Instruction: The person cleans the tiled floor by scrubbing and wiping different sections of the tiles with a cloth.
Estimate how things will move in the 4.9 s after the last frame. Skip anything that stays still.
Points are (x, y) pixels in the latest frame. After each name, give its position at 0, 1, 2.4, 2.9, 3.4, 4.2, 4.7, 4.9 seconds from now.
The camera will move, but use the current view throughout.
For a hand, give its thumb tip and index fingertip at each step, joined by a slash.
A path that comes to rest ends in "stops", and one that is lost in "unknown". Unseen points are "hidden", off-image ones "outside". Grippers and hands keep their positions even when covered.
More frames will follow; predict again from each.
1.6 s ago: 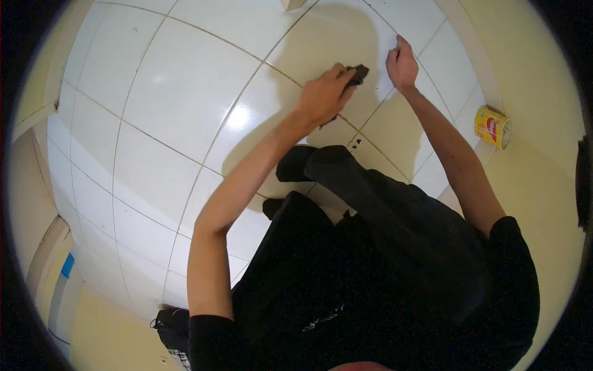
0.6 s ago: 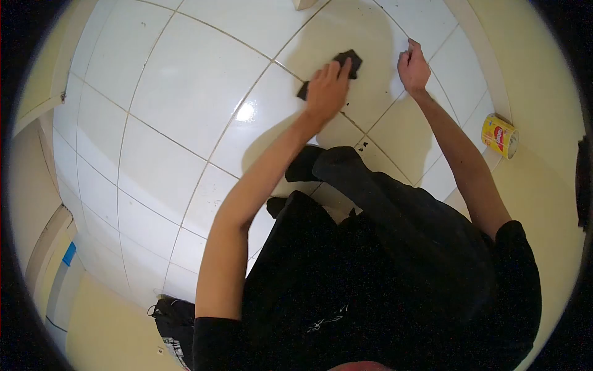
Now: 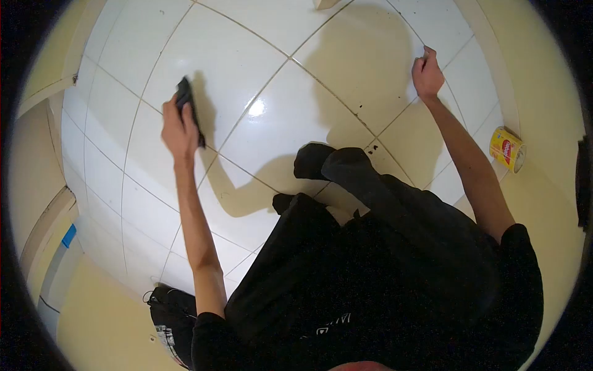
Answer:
black cloth: (189, 108) (374, 86) (379, 100) (223, 36) (278, 31) (357, 85) (327, 52) (306, 36)
left hand: (189, 103)/(182, 93) (376, 97)/(375, 82) (378, 106)/(384, 91) (222, 20)/(217, 15) (282, 24)/(277, 13) (360, 71)/(361, 66) (332, 41)/(327, 26) (307, 44)/(308, 28)

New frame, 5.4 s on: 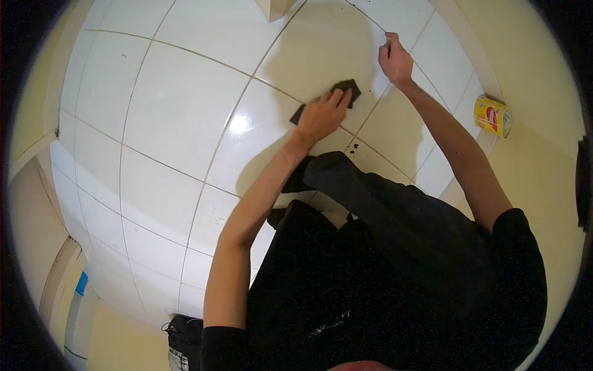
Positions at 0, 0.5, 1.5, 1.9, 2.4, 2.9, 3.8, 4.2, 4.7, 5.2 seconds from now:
black cloth: (337, 95) (294, 63) (338, 87) (314, 70) (315, 57) (307, 29) (313, 35) (312, 11) (377, 11) (321, 44)
left hand: (341, 108)/(347, 90) (297, 64)/(293, 48) (342, 89)/(338, 73) (309, 57)/(296, 46) (298, 56)/(301, 47) (292, 81)/(297, 65) stops
right hand: (384, 46)/(388, 35) (383, 46)/(388, 36) (383, 46)/(388, 35) (371, 45)/(366, 42) (314, 72)/(316, 37) (319, 42)/(301, 19) (325, 45)/(309, 23) (321, 25)/(306, 5) (380, 13)/outside (334, 56)/(315, 36)

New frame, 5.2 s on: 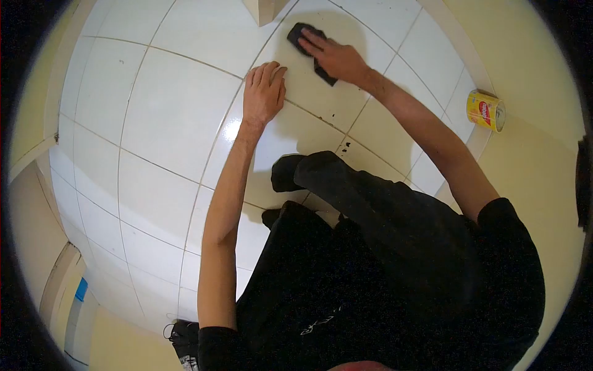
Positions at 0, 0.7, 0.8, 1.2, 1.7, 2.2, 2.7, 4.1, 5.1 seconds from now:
black cloth: (309, 46) (312, 53) (304, 65) (377, 40) (283, 81) (338, 58) (302, 124) (342, 68) (320, 61)
left hand: (282, 81)/(284, 68) (281, 81)/(284, 67) (281, 81)/(283, 66) (280, 80)/(282, 65) (285, 88)/(279, 70) (285, 87)/(280, 66) (260, 78)/(249, 59) (350, 205)/(364, 172) (379, 236)/(408, 190)
right hand: (323, 57)/(304, 38) (322, 58)/(301, 38) (319, 75)/(294, 59) (376, 47)/(373, 27) (290, 88)/(273, 68) (339, 66)/(333, 41) (321, 143)/(297, 123) (350, 83)/(337, 63) (329, 76)/(311, 52)

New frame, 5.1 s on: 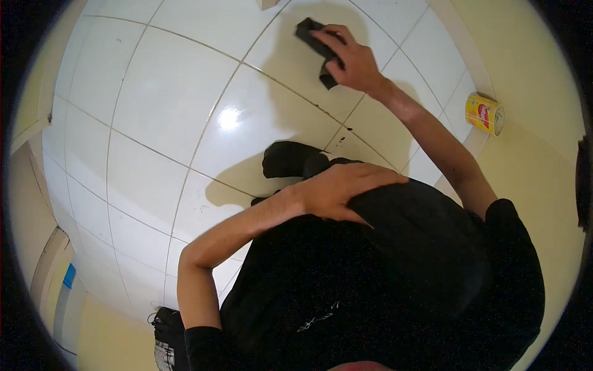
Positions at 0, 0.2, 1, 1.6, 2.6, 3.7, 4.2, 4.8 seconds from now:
black cloth: (321, 46) (255, 80) (321, 36) (297, 82) (368, 162) (343, 82) (329, 136) (324, 63)
left hand: (373, 228)/(405, 181) (347, 203)/(369, 165) (324, 167)/(334, 144) (249, 83)/(253, 77) (257, 96)/(266, 82) (257, 95)/(266, 80) (257, 96)/(265, 80) (258, 91)/(265, 74)
right hand: (328, 62)/(313, 36) (279, 94)/(248, 82) (328, 37)/(314, 18) (310, 99)/(291, 73) (383, 175)/(364, 171) (353, 95)/(335, 81) (341, 149)/(323, 140) (328, 73)/(312, 56)

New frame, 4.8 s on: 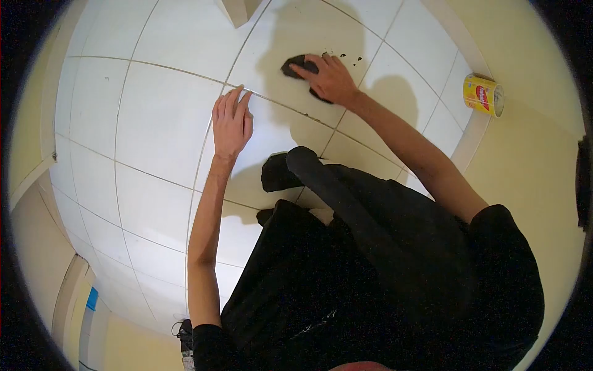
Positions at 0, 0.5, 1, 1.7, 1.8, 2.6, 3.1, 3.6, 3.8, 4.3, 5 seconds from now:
black cloth: (304, 71) (301, 71) (308, 61) (310, 67) (314, 68) (314, 68) (314, 68) (314, 68) (314, 68) (310, 66) (322, 28)
right hand: (312, 80)/(292, 67) (312, 83)/(291, 73) (316, 71)/(300, 55) (314, 64)/(313, 38) (312, 60)/(313, 34) (376, 8)/outside (340, 23)/(333, 3) (366, 4)/outside outside (309, 71)/(296, 47) (325, 33)/(315, 16)

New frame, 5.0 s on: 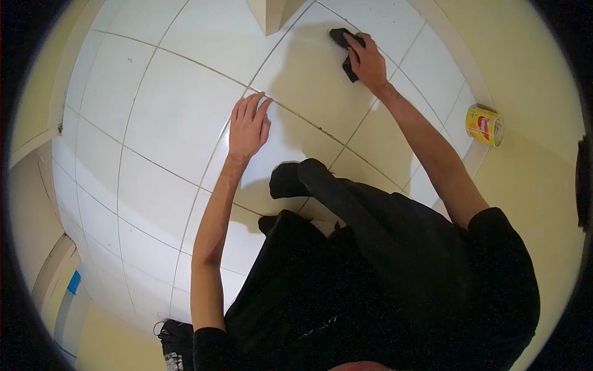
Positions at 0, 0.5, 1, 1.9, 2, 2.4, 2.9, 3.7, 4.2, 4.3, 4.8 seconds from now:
black cloth: (349, 49) (328, 107) (377, 74) (376, 70) (372, 75) (374, 75) (358, 71) (368, 54) (338, 54) (348, 52) (373, 43)
right hand: (348, 54)/(343, 36) (334, 113)/(320, 94) (377, 76)/(375, 58) (374, 76)/(371, 55) (369, 80)/(363, 60) (370, 76)/(365, 58) (355, 80)/(347, 60) (359, 57)/(356, 35) (329, 57)/(319, 40) (339, 54)/(330, 37) (356, 41)/(349, 23)

